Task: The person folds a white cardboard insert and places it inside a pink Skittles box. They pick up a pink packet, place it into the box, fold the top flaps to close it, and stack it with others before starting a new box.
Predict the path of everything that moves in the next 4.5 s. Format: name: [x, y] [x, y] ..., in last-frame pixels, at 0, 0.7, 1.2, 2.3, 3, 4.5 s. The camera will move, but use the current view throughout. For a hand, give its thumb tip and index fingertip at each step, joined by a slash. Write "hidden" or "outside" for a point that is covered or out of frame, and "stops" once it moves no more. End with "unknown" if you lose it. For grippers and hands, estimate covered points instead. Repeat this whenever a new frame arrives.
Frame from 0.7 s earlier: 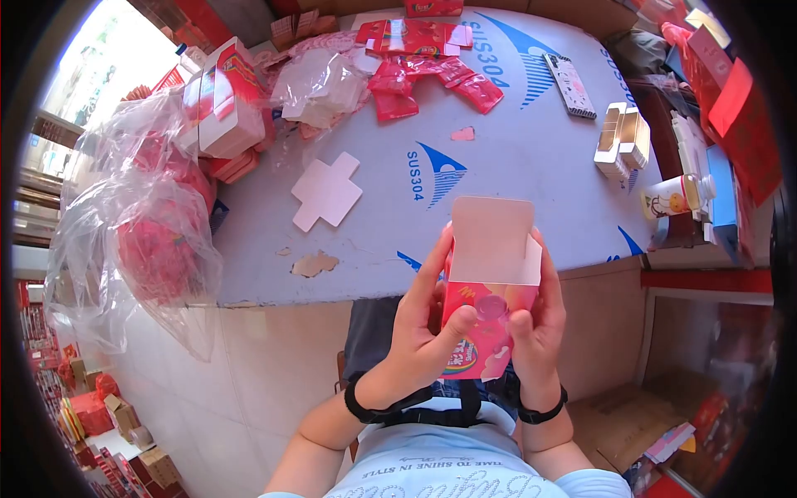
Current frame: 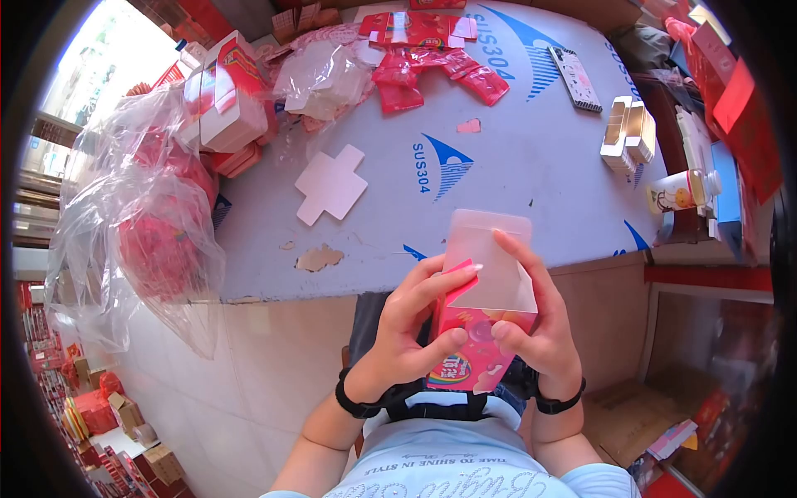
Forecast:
left hand: [468, 334]/[473, 271] [465, 307]/[461, 303] [459, 327]/[445, 292] [475, 343]/[441, 235] [475, 331]/[468, 283] [458, 334]/[462, 284]
right hand: [491, 331]/[499, 237] [492, 308]/[489, 298] [492, 326]/[525, 270] [508, 304]/[515, 284] [507, 294]/[511, 286] [535, 313]/[492, 270]

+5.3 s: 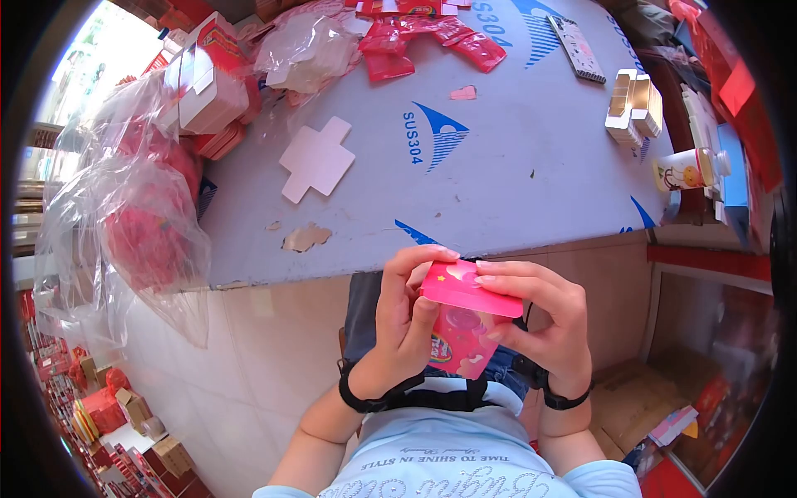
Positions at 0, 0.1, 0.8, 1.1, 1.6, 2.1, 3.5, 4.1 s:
left hand: [434, 299]/[433, 249] [439, 305]/[451, 262] [473, 321]/[475, 279] [480, 330]/[472, 274] [470, 314]/[467, 287] [472, 314]/[464, 259] [467, 312]/[479, 285] [458, 300]/[466, 269]
right hand: [486, 322]/[484, 283] [487, 321]/[488, 283] [498, 321]/[496, 291] [481, 318]/[492, 285] [476, 314]/[483, 286] [482, 304]/[492, 270] [482, 302]/[478, 283] [467, 302]/[464, 281]

